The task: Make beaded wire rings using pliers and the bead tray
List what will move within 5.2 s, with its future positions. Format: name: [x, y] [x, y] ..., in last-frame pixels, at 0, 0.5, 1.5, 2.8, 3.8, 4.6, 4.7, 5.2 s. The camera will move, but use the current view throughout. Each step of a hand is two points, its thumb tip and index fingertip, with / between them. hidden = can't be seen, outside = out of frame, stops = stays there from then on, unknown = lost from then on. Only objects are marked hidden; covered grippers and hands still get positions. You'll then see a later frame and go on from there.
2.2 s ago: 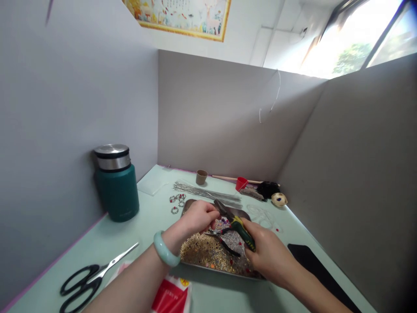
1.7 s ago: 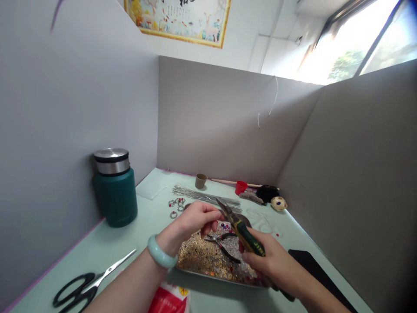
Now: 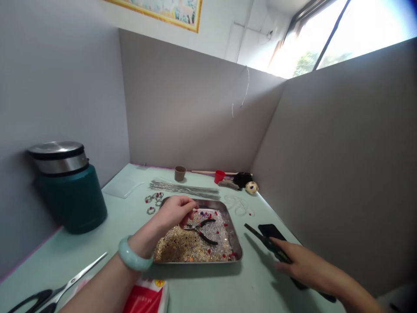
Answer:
large green and yellow pliers: [275, 249] [250, 238] [247, 232] stops
thin beaded wire piece: [195, 206] [199, 203] [186, 191] [202, 202] [200, 206] [193, 204] stops
left hand: [198, 205]/[196, 214] [198, 200]/[197, 203] [185, 191]/[190, 193] [202, 202]/[204, 212] [202, 206]/[201, 210] [197, 197]/[196, 200] [197, 196]/[196, 200] [193, 198]/[197, 197]
right hand: [279, 263]/[266, 240] [246, 237]/[249, 231] [200, 234]/[196, 226] [209, 197]/[206, 197] [202, 202]/[202, 204] [196, 208]/[194, 206] [195, 209]/[194, 206] [194, 209]/[189, 206]

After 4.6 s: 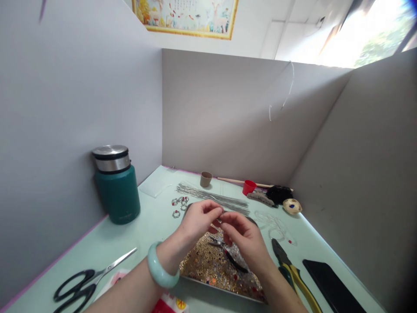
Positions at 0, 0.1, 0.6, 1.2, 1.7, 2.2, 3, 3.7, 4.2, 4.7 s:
thin beaded wire piece: [220, 217] [220, 218] [222, 214] [226, 216] [232, 226] [230, 227] [224, 223] [219, 227] [216, 227] [216, 223]
left hand: [225, 210]/[224, 213] [225, 209]/[223, 212] [220, 210]/[224, 209] [226, 218]/[225, 227] [233, 228]/[234, 236] [234, 233]/[229, 224] [224, 220]/[227, 234] [224, 220]/[224, 222] [225, 216]/[223, 221] [217, 214]/[217, 220]
right hand: [223, 223]/[221, 220] [222, 224]/[220, 220] [221, 223]/[215, 219] [229, 213]/[229, 219] [235, 217]/[231, 217] [233, 215]/[235, 224] [220, 225]/[225, 233] [218, 227]/[225, 227] [214, 229]/[221, 224] [216, 226]/[221, 229]

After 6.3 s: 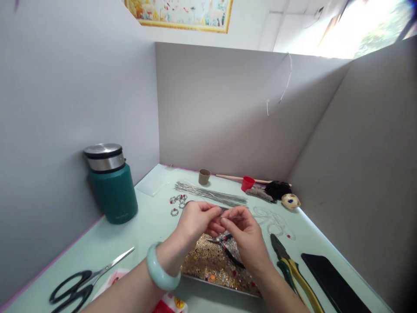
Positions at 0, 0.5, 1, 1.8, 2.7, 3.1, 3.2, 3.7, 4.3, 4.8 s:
thin beaded wire piece: [222, 216] [223, 216] [225, 218] [221, 216] [224, 215] [223, 216] [223, 216] [223, 216] [219, 212] [212, 206]
left hand: [221, 209]/[224, 215] [227, 215]/[225, 219] [229, 218]/[224, 223] [226, 213]/[226, 220] [227, 215]/[228, 224] [224, 214]/[225, 219] [224, 214]/[226, 219] [226, 215]/[225, 221] [223, 212]/[220, 216] [217, 211]/[216, 208]
right hand: [223, 218]/[229, 218] [224, 217]/[229, 217] [227, 215]/[230, 216] [222, 218]/[224, 215] [228, 214]/[227, 213] [225, 216]/[226, 215] [225, 216]/[227, 215] [225, 216]/[225, 214] [272, 251]/[271, 253] [276, 249]/[278, 256]

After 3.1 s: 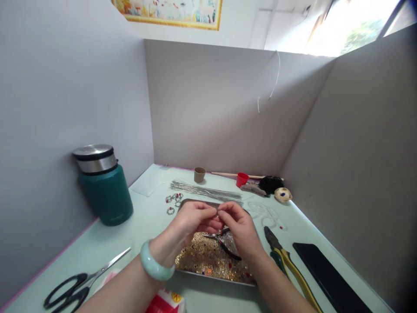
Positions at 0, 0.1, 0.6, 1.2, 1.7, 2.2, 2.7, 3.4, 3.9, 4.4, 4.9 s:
large green and yellow pliers: [281, 255] [281, 255] [281, 255] [281, 255] [281, 255] [281, 255] [281, 255] [281, 255] [291, 263] [261, 254] [245, 253]
thin beaded wire piece: [217, 211] [217, 211] [217, 212] [213, 208] [207, 202] [212, 202] [214, 200] [209, 197] [216, 208] stops
left hand: [218, 209]/[219, 214] [218, 210]/[220, 214] [220, 211]/[219, 216] [217, 207]/[214, 212] [212, 207]/[210, 205] [215, 204]/[216, 205] [218, 201]/[221, 203] [213, 198]/[215, 199] [219, 207]/[219, 208] [221, 209]/[219, 211] [221, 210]/[217, 214]
right hand: [219, 211]/[220, 211] [219, 211]/[221, 210] [219, 211]/[219, 210] [265, 242]/[264, 245] [269, 241]/[270, 247] [231, 230]/[238, 240] [225, 228]/[230, 238] [262, 247]/[261, 252] [293, 271]/[291, 260] [260, 284]/[246, 262] [244, 278]/[233, 234]

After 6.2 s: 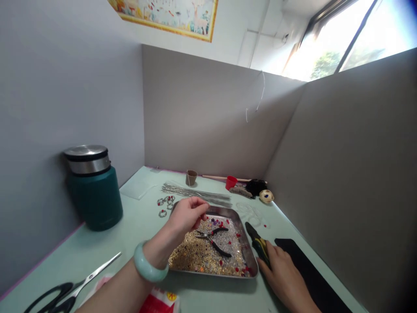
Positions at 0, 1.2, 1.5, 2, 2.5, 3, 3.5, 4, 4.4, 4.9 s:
small black-handled pliers: [214, 238] [218, 223] [242, 207] [224, 213] [233, 218] [215, 223] [218, 218] stops
thin beaded wire piece: [206, 203] [201, 200] [202, 200] [204, 209] [205, 206] [207, 205] [208, 208] [208, 209] stops
left hand: [209, 204]/[208, 207] [205, 201]/[204, 205] [205, 200]/[204, 204] [207, 209]/[207, 213] [206, 207]/[207, 210] [208, 205]/[208, 208] [210, 209]/[211, 212] [209, 212]/[210, 213] stops
right hand: [261, 255]/[263, 241] [222, 228]/[219, 229] [242, 201]/[235, 202] [221, 208]/[216, 207] [229, 212]/[216, 214] [212, 227]/[211, 233] [215, 221]/[215, 231] [215, 223]/[215, 234] stops

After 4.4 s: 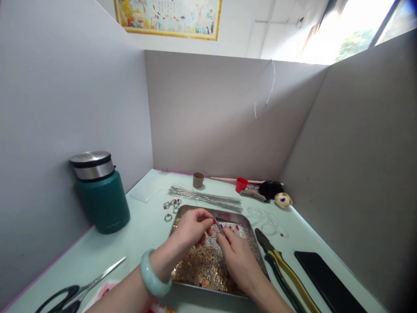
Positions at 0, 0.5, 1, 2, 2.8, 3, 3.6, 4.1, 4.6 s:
small black-handled pliers: [221, 230] [221, 230] [222, 230] [228, 227] [215, 242] [215, 242] [222, 242] [231, 268] [231, 268]
thin beaded wire piece: [212, 218] [212, 219] [213, 218] [219, 215] [209, 234] [209, 234] [208, 212] [223, 227] [224, 221]
left hand: [212, 221]/[214, 222] [213, 221]/[214, 220] [213, 221]/[216, 222] [218, 215]/[221, 217] [208, 229]/[206, 238] [209, 227]/[207, 238] [212, 209]/[207, 219] [225, 228]/[223, 236] [225, 228]/[223, 218]
right hand: [219, 233]/[223, 247] [219, 232]/[223, 246] [221, 233]/[223, 245] [223, 230]/[222, 242] [229, 251]/[223, 249] [226, 248]/[222, 247] [226, 245]/[226, 245] [222, 228]/[213, 225] [234, 219]/[226, 216]

